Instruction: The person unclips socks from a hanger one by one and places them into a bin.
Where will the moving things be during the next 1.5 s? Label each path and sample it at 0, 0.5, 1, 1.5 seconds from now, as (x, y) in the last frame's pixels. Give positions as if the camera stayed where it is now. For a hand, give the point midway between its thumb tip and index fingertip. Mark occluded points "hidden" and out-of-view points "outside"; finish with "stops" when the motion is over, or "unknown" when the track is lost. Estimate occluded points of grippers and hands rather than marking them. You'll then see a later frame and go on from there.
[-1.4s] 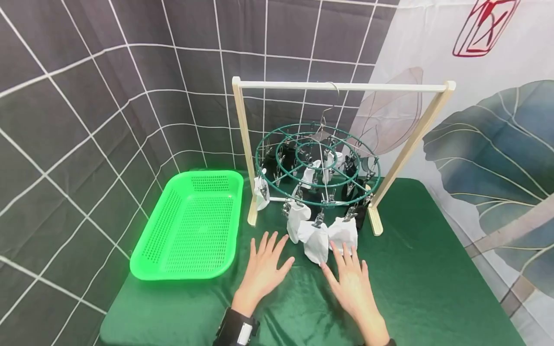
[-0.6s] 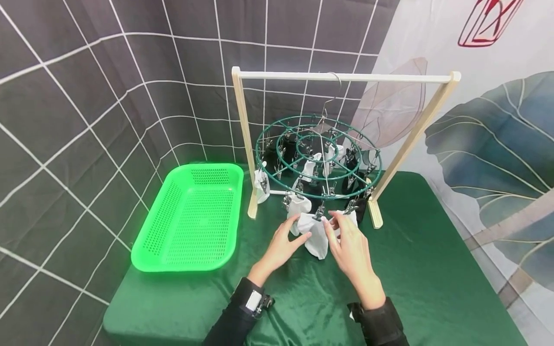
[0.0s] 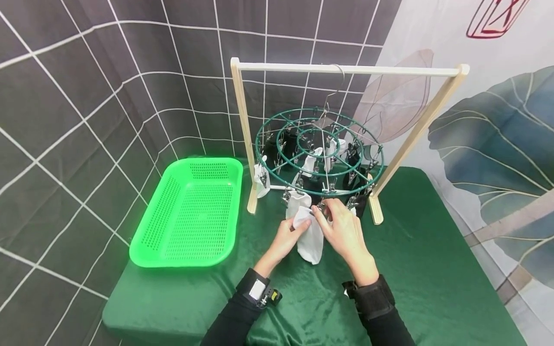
white sock: (309, 236) (298, 239) (297, 237) (275, 232)
left hand: (313, 224) (309, 221) (307, 221) (285, 215)

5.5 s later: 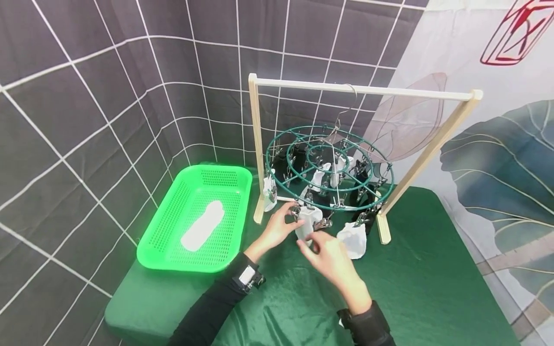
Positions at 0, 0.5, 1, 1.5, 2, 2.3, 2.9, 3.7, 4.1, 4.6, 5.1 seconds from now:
white sock: (306, 223) (296, 237) (290, 239) (291, 239) (292, 240) (284, 234) (250, 211) (211, 221) (213, 221) stops
left hand: (303, 213) (298, 220) (299, 218) (299, 220) (300, 223) (294, 221) (267, 197) (220, 194) unknown
right hand: (307, 241) (315, 203) (312, 202) (314, 203) (317, 204) stops

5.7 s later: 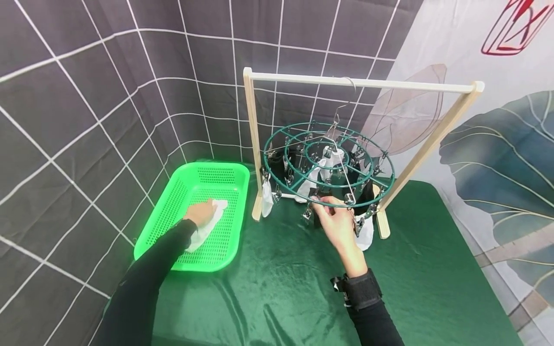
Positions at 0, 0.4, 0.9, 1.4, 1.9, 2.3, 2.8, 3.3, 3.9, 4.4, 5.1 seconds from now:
black sock: (318, 217) (318, 217) (318, 217) (318, 217) (318, 216) (308, 219) (305, 210) (305, 208) (289, 222) (236, 203) (216, 210)
left hand: (214, 203) (211, 203) (220, 187) (283, 219) (318, 214) (312, 209) (309, 210) (307, 210) (292, 220) (244, 197) (216, 208)
right hand: (322, 202) (337, 185) (333, 181) (333, 182) (332, 183) (333, 186) stops

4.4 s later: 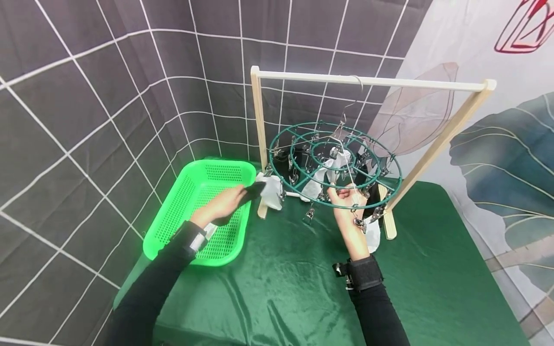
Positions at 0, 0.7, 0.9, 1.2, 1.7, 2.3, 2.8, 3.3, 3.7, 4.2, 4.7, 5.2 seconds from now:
black sock: (241, 200) (222, 207) (222, 207) (222, 208) (220, 209) (212, 213) stops
white sock: (372, 235) (372, 235) (372, 235) (372, 235) (372, 235) (372, 235) (372, 235) (372, 235) (372, 235) (343, 247) (321, 255) (312, 245)
left hand: (249, 195) (223, 205) (222, 208) (220, 210) (220, 208) (309, 183) (342, 207) (325, 198) (310, 190) (301, 182) (295, 174) (290, 169)
right hand: (339, 190) (340, 189) (340, 189) (340, 189) (341, 189) (340, 188) (339, 190) (321, 221) (342, 250) (344, 216) (331, 222) (322, 220)

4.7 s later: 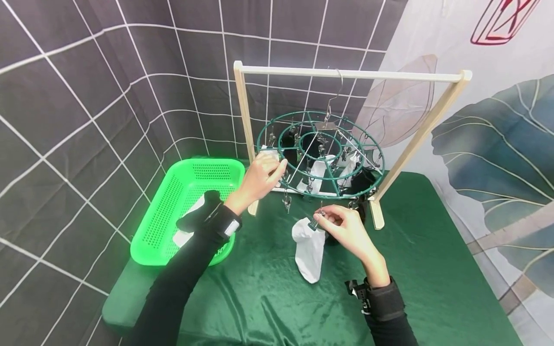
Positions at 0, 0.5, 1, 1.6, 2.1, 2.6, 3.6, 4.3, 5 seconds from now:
white sock: (309, 248) (301, 240) (299, 238) (296, 236) (293, 235) (288, 237) (286, 238) (280, 232) (236, 203)
left hand: (283, 170) (277, 165) (277, 161) (277, 210) (288, 217) (290, 216) (290, 216) (282, 211) (238, 181)

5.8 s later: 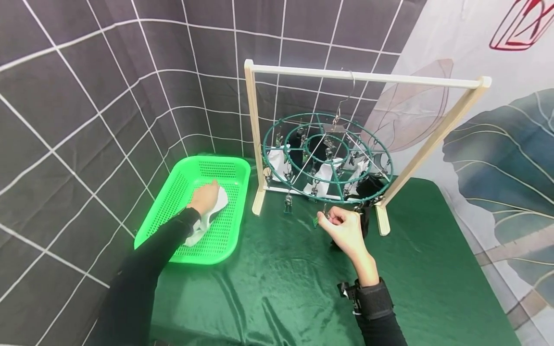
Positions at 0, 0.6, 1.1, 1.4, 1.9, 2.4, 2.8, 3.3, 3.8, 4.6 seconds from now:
left hand: (218, 185) (216, 192) (217, 195) (215, 192) (258, 165) (319, 193) (316, 199) (303, 189) (298, 180) (297, 183)
right hand: (331, 222) (332, 222) (331, 221) (330, 221) (326, 221) (322, 221) (321, 224) (344, 223) (324, 221) (324, 227)

